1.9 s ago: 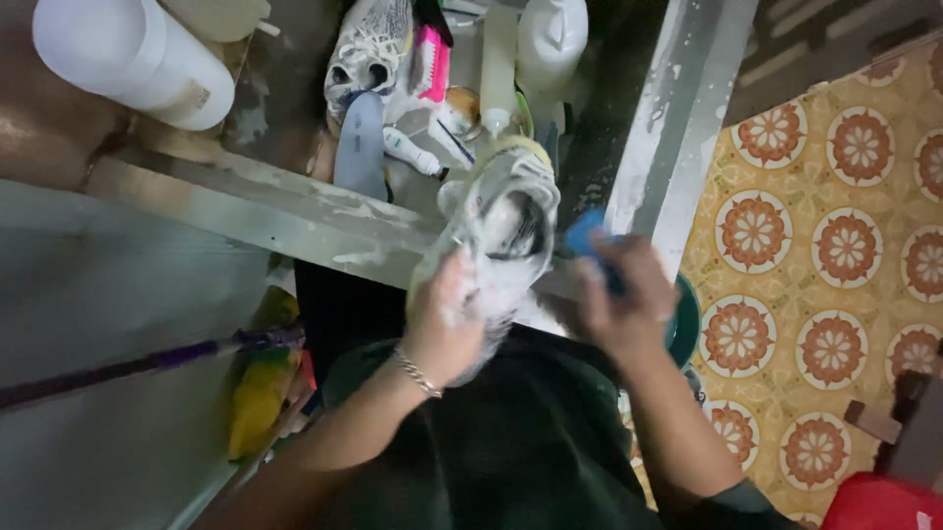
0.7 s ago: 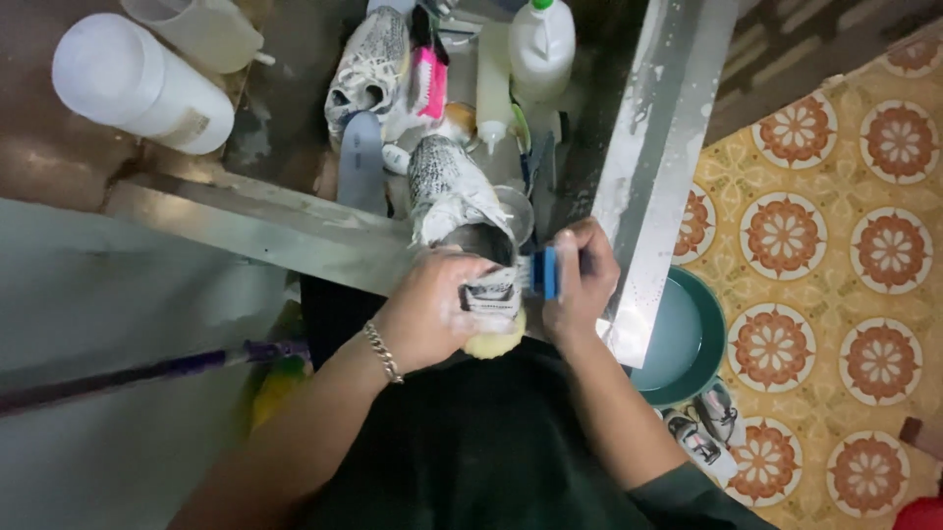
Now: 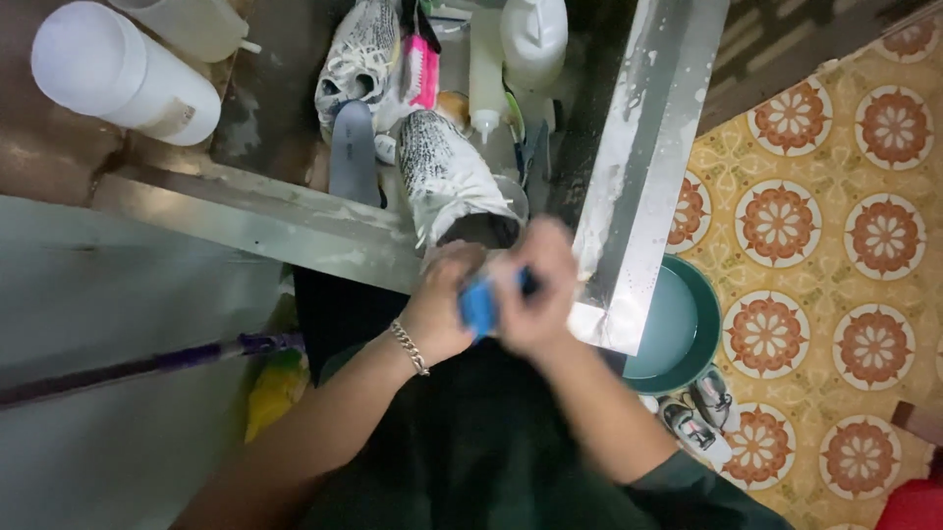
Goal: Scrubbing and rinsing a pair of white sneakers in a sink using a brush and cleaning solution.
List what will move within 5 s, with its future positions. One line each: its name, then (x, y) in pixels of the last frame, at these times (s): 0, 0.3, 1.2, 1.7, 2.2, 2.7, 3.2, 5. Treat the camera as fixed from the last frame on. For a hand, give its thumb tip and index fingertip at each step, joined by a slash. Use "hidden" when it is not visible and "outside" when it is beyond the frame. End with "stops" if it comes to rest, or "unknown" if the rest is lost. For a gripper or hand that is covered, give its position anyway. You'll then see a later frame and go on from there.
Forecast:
white patterned sneaker: (458, 206) (460, 202) (458, 210) (458, 200) (455, 202) (450, 228) (422, 273) (501, 221)
blue scrub brush: (486, 302) (480, 306) (529, 267) (506, 301) (494, 332) (592, 256) (506, 183) (469, 257)
left hand: (497, 283)/(495, 276) (505, 290)/(496, 277) (511, 305)/(501, 276) (507, 311)/(497, 282) (507, 302)/(503, 291) (453, 328)/(449, 319) (371, 345)/(371, 296) (361, 248)/(474, 240)
right hand: (492, 258)/(507, 274) (494, 255)/(511, 269) (532, 233)/(540, 252) (514, 260)/(524, 278) (509, 277)/(521, 296) (616, 220)/(610, 242) (509, 190)/(520, 177) (486, 292)/(468, 272)

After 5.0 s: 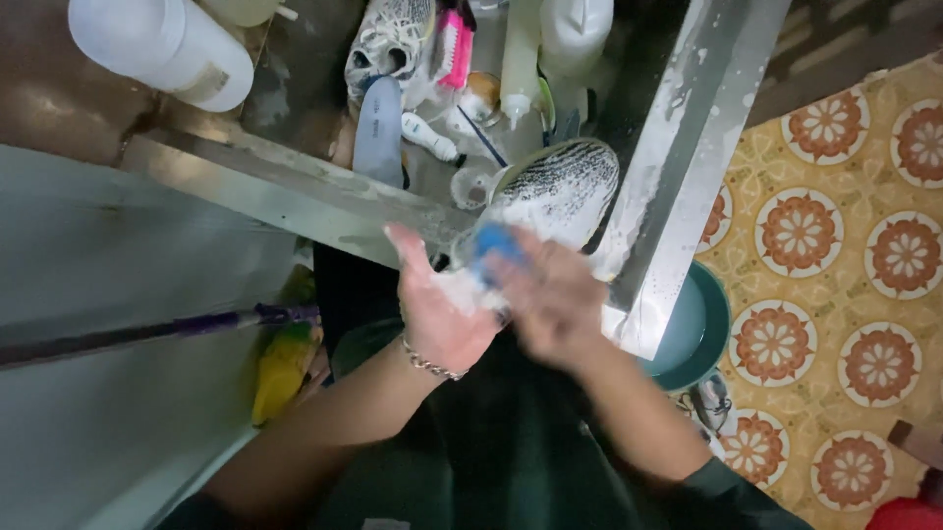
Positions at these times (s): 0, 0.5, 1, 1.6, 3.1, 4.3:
white patterned sneaker: (533, 218) (504, 254) (489, 258) (500, 263) (500, 158) (507, 120)
blue scrub brush: (497, 252) (697, 188) (548, 242) (531, 217) (664, 103) hidden
left hand: (388, 234)/(504, 236) (524, 287)/(511, 253) (508, 255)/(495, 200) (496, 263)/(500, 223) (490, 143)/(475, 118) (393, 72)/(397, 76)
right hand: (510, 288)/(494, 267) (662, 215)/(716, 172) (558, 207)/(554, 209) (511, 189)/(521, 202) (702, 63)/(666, 80) (496, 220)/(502, 225)

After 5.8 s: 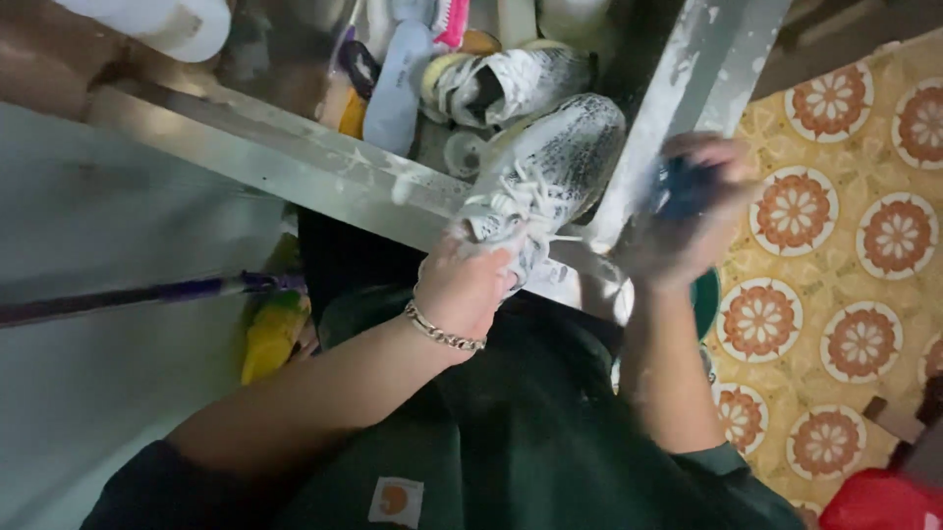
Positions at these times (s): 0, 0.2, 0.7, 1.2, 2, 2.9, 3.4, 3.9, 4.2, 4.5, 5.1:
white patterned sneaker: (530, 191) (531, 194) (533, 186) (538, 186) (537, 190) (542, 203) (540, 205) (536, 221) (539, 215) (513, 221) (508, 236)
blue scrub brush: (681, 188) (543, 255) (540, 258) (560, 242) (558, 243) (559, 249) (551, 264) (558, 226) (537, 257) (637, 199) (567, 214)
left hand: (509, 273)/(486, 233) (532, 272)/(515, 253) (536, 263)/(502, 221) (547, 238)/(522, 208) (541, 248)/(510, 215) (520, 285)/(502, 248) (533, 277)/(514, 246) (554, 287)/(540, 258) (560, 281)/(549, 254) (537, 258)/(530, 233) (526, 258)/(521, 255)
right hand: (732, 185)/(692, 155) (561, 198)/(576, 203) (571, 195)/(588, 200) (591, 182)/(604, 188) (583, 185)/(600, 189) (577, 191)/(588, 217) (599, 194)/(599, 222) (598, 173)/(599, 195) (577, 191)/(583, 217) (687, 158)/(677, 186) (574, 168)/(585, 196)

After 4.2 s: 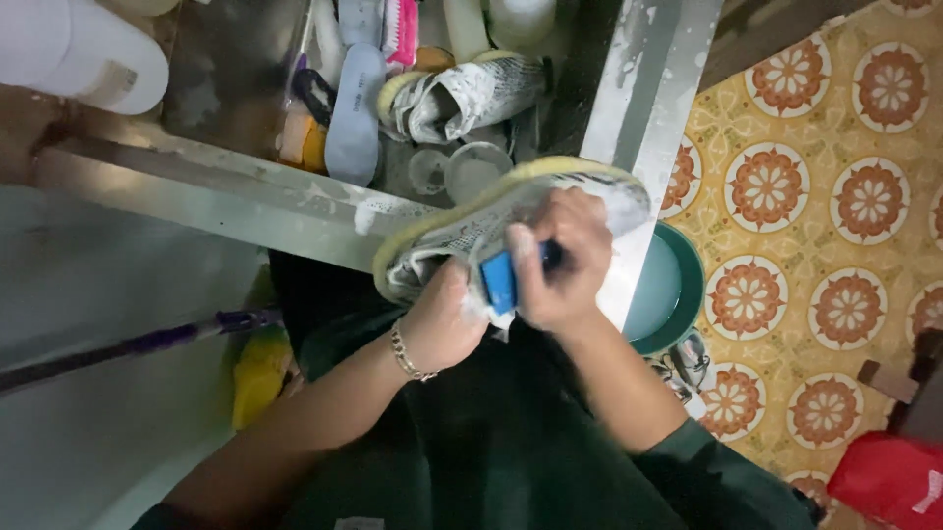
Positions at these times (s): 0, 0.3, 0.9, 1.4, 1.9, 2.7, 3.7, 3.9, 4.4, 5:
white patterned sneaker: (504, 236) (477, 246) (478, 258) (490, 265) (492, 265) (493, 269) (485, 260) (480, 255) (477, 257) (485, 264)
blue scrub brush: (505, 278) (599, 209) (530, 233) (537, 231) (536, 231) (528, 218) (504, 271) (482, 309) (485, 296) (502, 291)
left hand: (534, 297)/(522, 270) (507, 279)/(498, 254) (498, 278)/(494, 274) (502, 270)/(492, 272) (509, 273)/(491, 271) (517, 269)/(493, 266) (502, 271)/(494, 248) (487, 271)/(492, 245) (493, 271)/(487, 245) (502, 268)/(497, 249)
right hand: (536, 210)/(547, 234) (641, 165)/(636, 192) (529, 189)/(546, 213) (531, 204)/(543, 215) (530, 200)/(544, 214) (513, 187)/(526, 201) (492, 234)/(520, 252) (494, 238)/(511, 254) (494, 224)/(512, 239) (487, 244)/(516, 259)

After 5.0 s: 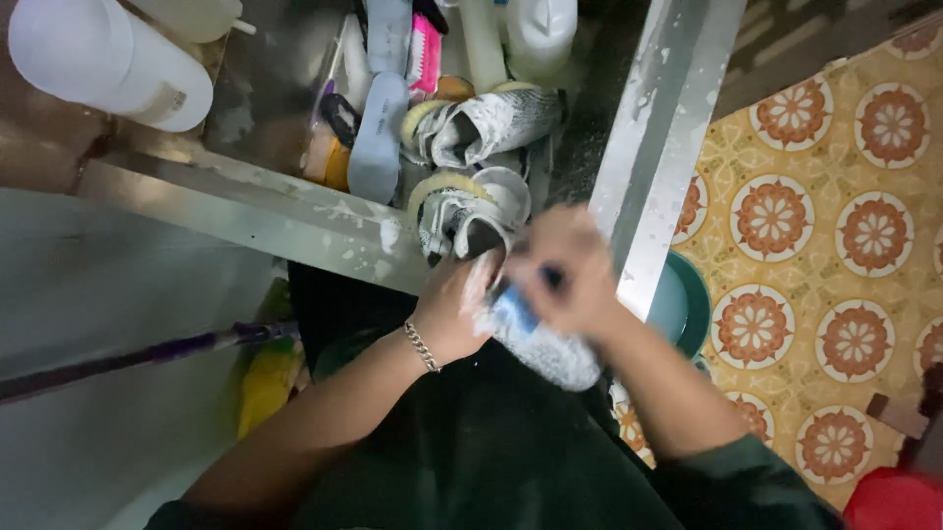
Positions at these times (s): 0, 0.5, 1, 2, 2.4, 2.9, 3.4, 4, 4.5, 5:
white patterned sneaker: (501, 280) (499, 278) (383, 187) (402, 232) (463, 273) (471, 277) (456, 280) (458, 276) (522, 253) (505, 234)
blue scrub brush: (519, 306) (509, 303) (529, 180) (479, 281) (540, 248) (487, 325) (498, 279) (529, 232) (672, 189) (565, 271)
left hand: (518, 285)/(512, 267) (513, 295)/(510, 258) (383, 247)/(368, 234) (483, 266)/(472, 257) (492, 291)/(499, 213) (495, 273)/(498, 204) (474, 191)/(489, 164) (427, 156)/(481, 173) (521, 321)/(516, 261) (474, 357)/(482, 283)
right hand: (506, 260)/(533, 276) (505, 248)/(524, 264) (539, 132)/(526, 148) (495, 234)/(506, 238) (536, 221)/(549, 232) (483, 279)/(501, 283) (497, 248)/(518, 252) (522, 217)/(531, 228) (719, 153)/(694, 180) (599, 230)/(574, 254)

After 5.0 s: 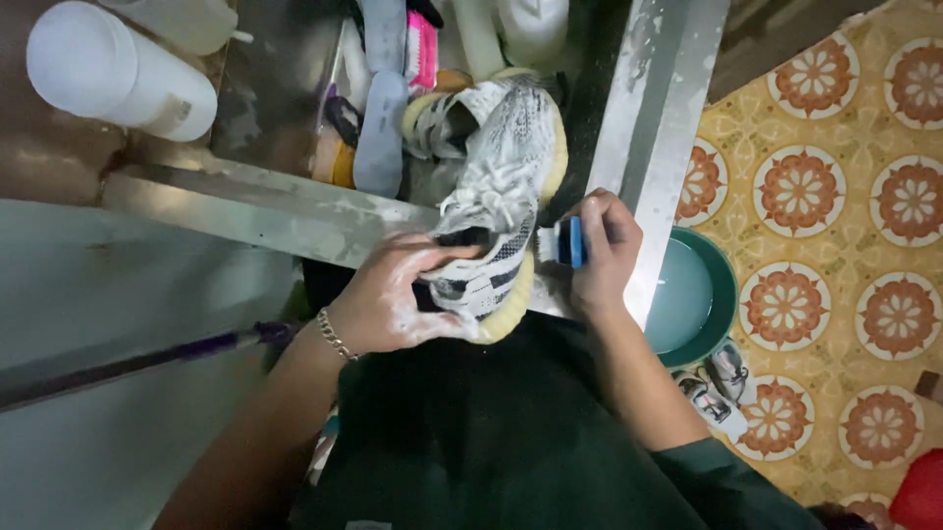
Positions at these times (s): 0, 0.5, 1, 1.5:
white patterned sneaker: (498, 206) (473, 211) (448, 209) (439, 205)
blue scrub brush: (564, 243) (520, 268) (467, 332) hidden
left hand: (473, 330)/(478, 258) (476, 315)/(477, 271) (463, 325)/(464, 273) (451, 285)/(418, 216)
right hand: (596, 197)/(574, 226) (520, 234)/(527, 255) (457, 274)/(479, 291) (494, 127)/(479, 120)

